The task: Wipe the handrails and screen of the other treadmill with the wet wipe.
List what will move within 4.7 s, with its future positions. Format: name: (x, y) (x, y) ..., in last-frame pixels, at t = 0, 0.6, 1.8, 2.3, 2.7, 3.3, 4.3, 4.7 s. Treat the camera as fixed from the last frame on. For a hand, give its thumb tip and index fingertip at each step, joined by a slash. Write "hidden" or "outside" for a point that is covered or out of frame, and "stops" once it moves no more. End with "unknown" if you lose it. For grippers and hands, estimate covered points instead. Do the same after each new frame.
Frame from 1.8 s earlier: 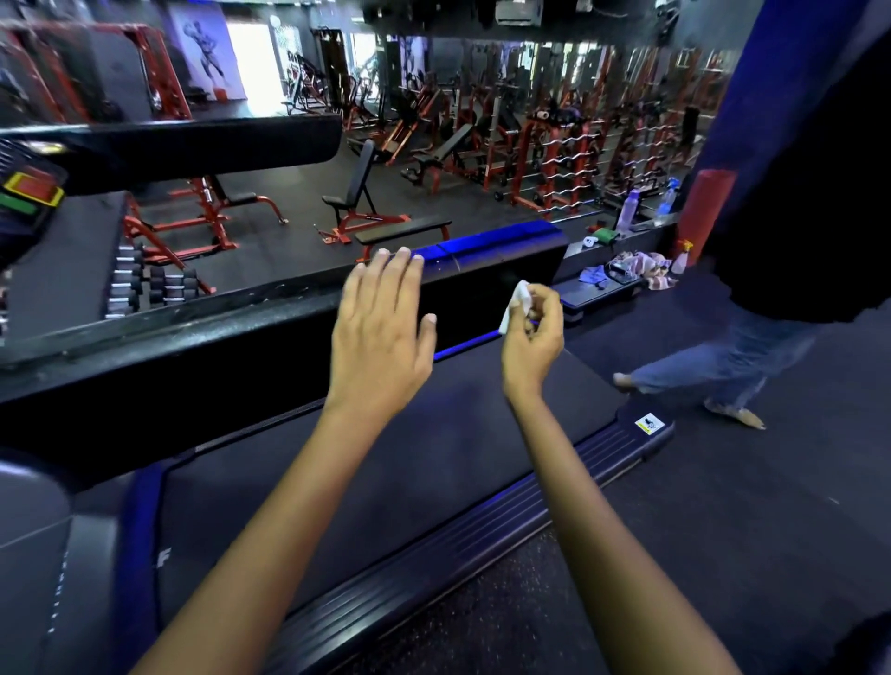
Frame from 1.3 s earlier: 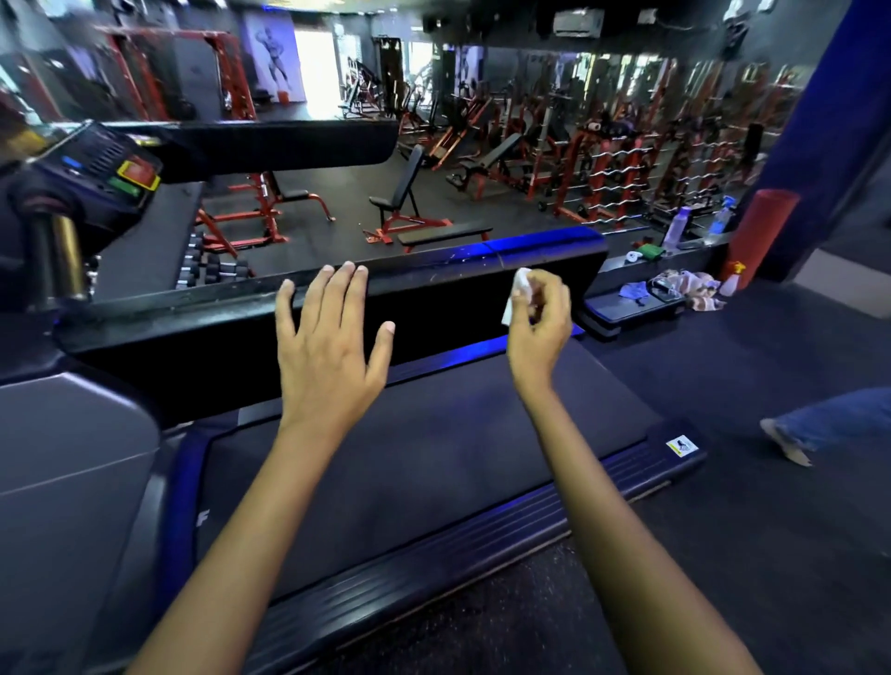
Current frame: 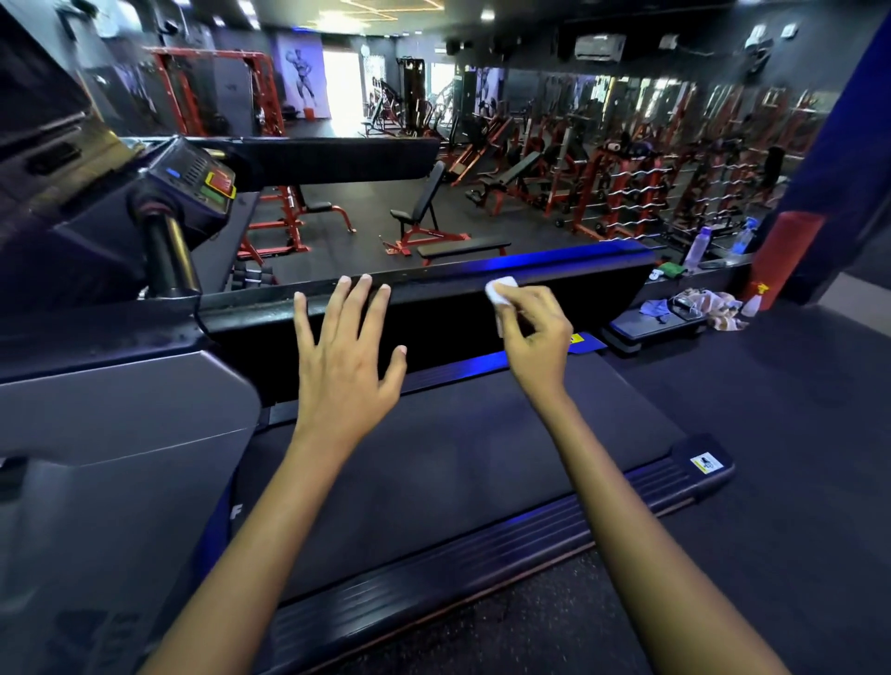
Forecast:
white wet wipe: (500, 292) (457, 269) (244, 303) (266, 374) (366, 385) (486, 441) (777, 427) (757, 351)
left hand: (390, 341)/(368, 286) (322, 350)/(301, 292) (242, 372)/(183, 308) (232, 384)/(183, 313) (262, 408)/(226, 336) (413, 464)/(410, 408) (745, 434)/(735, 388) (744, 357)/(729, 324)
right hand: (510, 299)/(503, 286) (463, 273)/(457, 266) (273, 321)/(245, 299) (304, 382)/(270, 369) (393, 401)/(370, 394) (490, 451)/(478, 438) (778, 426)/(771, 424) (760, 351)/(756, 353)

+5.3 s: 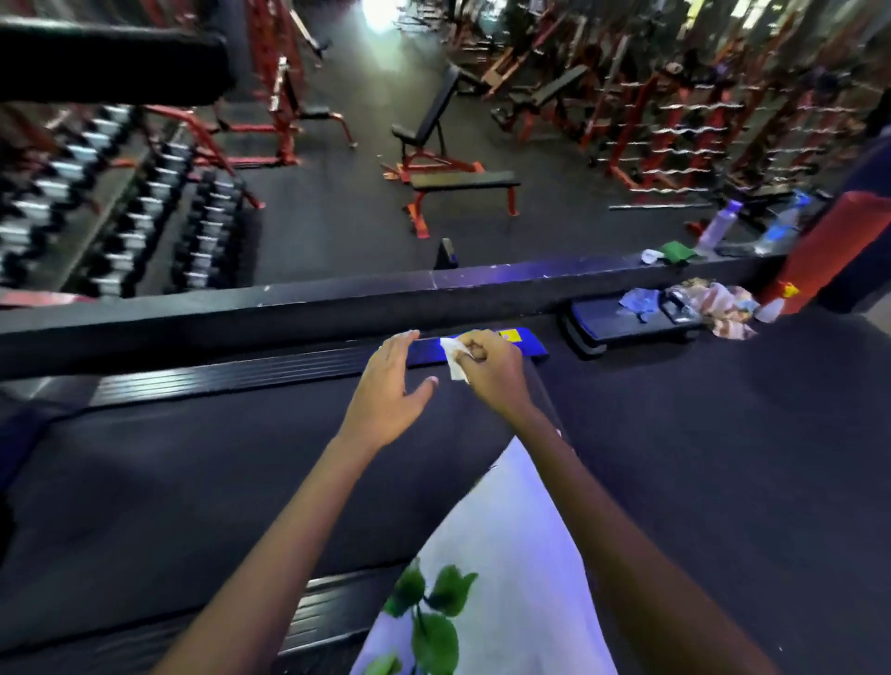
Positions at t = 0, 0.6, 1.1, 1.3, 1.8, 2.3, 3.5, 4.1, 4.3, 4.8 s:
white wet wipe: (455, 356) (361, 146) (164, 80) (84, 97) outside outside outside outside outside outside
left hand: (432, 376)/(415, 329) (345, 177)/(310, 148) (146, 78)/(76, 85) (63, 98)/outside outside outside outside outside outside outside
right hand: (454, 347)/(456, 353) (355, 134)/(365, 153) (151, 65)/(164, 83) (76, 88)/(79, 96) outside outside outside outside outside outside

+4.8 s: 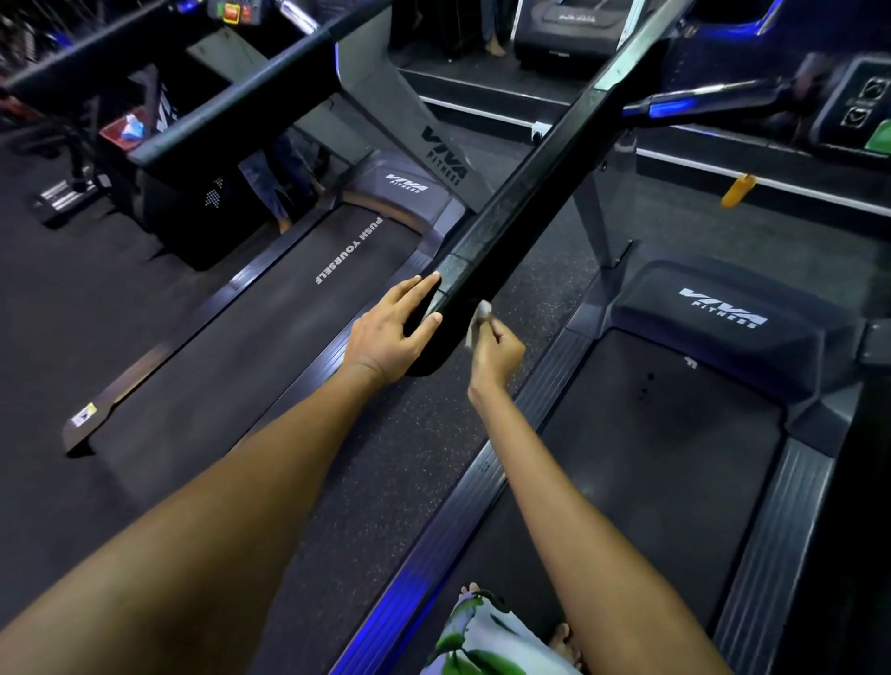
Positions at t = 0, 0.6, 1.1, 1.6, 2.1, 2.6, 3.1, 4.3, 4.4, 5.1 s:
white wet wipe: (479, 319) (450, 334) (470, 297) (493, 248) (501, 273) (501, 275) (491, 267) (516, 248) (505, 268) (538, 186)
left hand: (436, 311)/(438, 268) (438, 316)/(437, 268) (446, 319)/(437, 268) (442, 315)/(431, 281) (474, 272)/(466, 231) (478, 270)/(466, 228) (497, 287)/(468, 227) (510, 303)/(473, 237) (510, 303)/(473, 238) (505, 285)/(473, 242)
right hand: (481, 316)/(473, 316) (449, 342)/(451, 328) (472, 296)/(472, 289) (490, 244)/(491, 240) (495, 279)/(500, 271) (498, 275)/(504, 270) (494, 277)/(490, 269) (512, 254)/(515, 247) (503, 265)/(507, 259) (529, 187)/(532, 185)

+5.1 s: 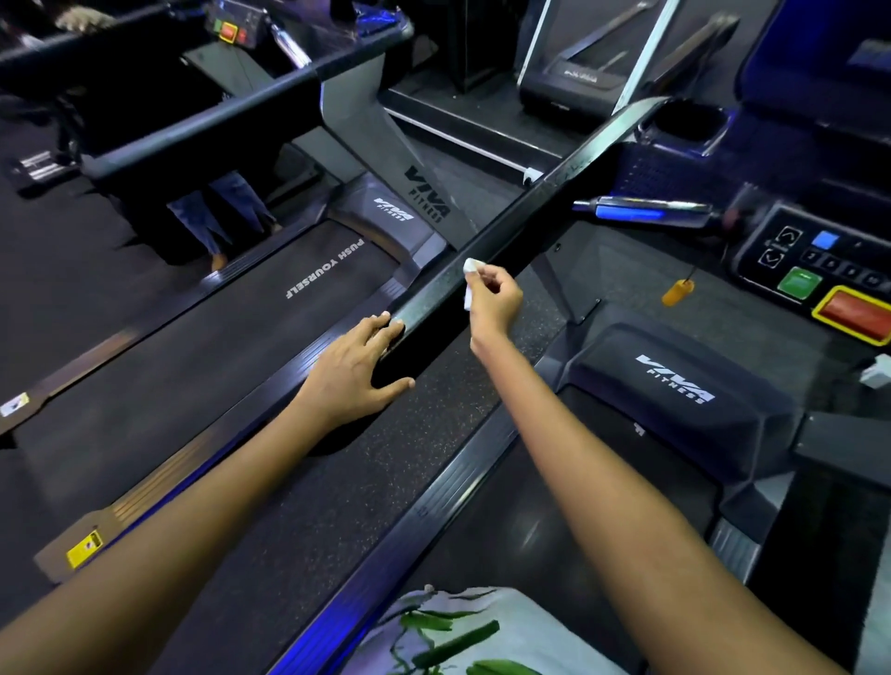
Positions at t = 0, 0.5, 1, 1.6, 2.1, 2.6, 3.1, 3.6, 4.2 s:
white wet wipe: (472, 276) (483, 267) (468, 304) (480, 319) (501, 279) (506, 260) (532, 253) (542, 205) (542, 198)
left hand: (418, 377)/(398, 324) (446, 345)/(438, 276) (456, 324)/(437, 276) (458, 326)/(434, 274) (456, 329)/(429, 285) (491, 277)/(477, 226) (497, 267)/(488, 218) stops
right hand: (464, 273)/(465, 274) (477, 268)/(479, 269) (463, 309)/(469, 301) (479, 307)/(489, 304) (500, 273)/(503, 268) (508, 258)/(513, 254) (534, 243)/(535, 244) (541, 210)/(540, 206) (545, 204)/(545, 202)

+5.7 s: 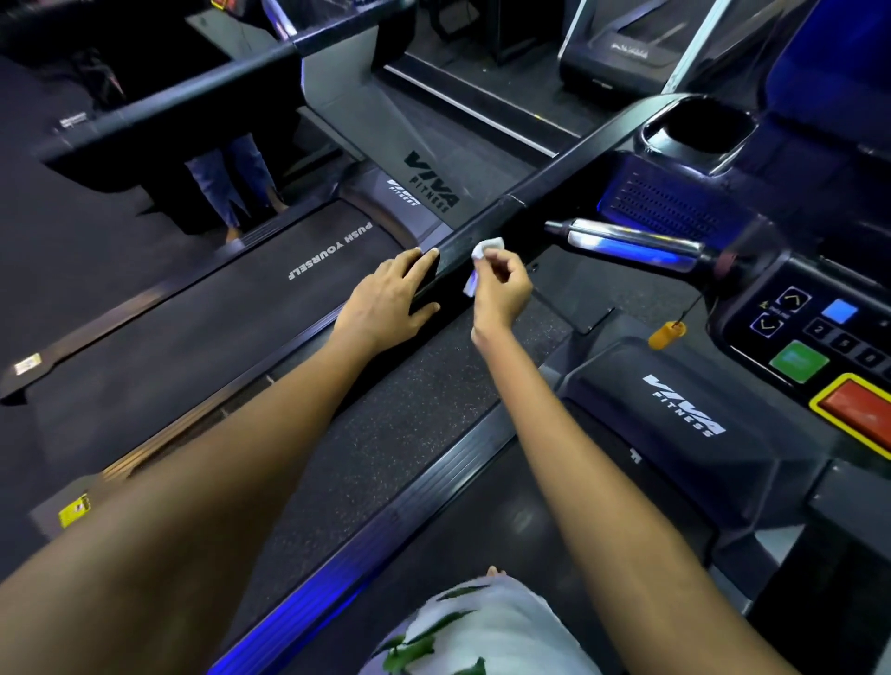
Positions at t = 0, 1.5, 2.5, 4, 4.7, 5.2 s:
white wet wipe: (483, 257) (368, 336) (274, 405) (237, 477) (202, 501) (222, 523)
left hand: (436, 303)/(430, 244) (275, 420)/(275, 357) (192, 450)/(199, 410) (187, 459)/(220, 424) (184, 452)/(220, 416) (200, 449)/(228, 405)
right hand: (477, 262)/(482, 255) (369, 358)/(360, 348) (283, 426)/(270, 422) (245, 486)/(232, 477) (206, 501)/(199, 493) (226, 528)/(224, 520)

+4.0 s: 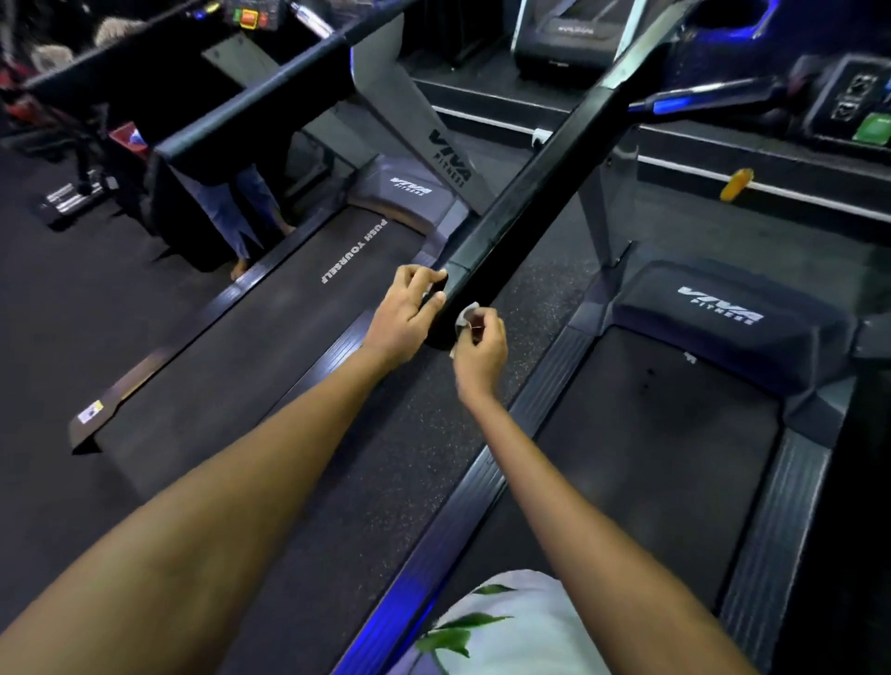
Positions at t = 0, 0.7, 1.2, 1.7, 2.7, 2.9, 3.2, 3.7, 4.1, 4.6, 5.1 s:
white wet wipe: (464, 322) (449, 336) (479, 339) (606, 324) outside outside outside outside outside outside outside
left hand: (441, 295)/(444, 279) (436, 291)/(448, 267) (444, 290)/(449, 261) (545, 327)/(549, 281) outside outside outside outside outside outside outside
right hand: (467, 331)/(462, 319) (450, 338)/(447, 328) (485, 341)/(480, 337) (599, 311)/(598, 317) outside outside outside outside outside outside outside

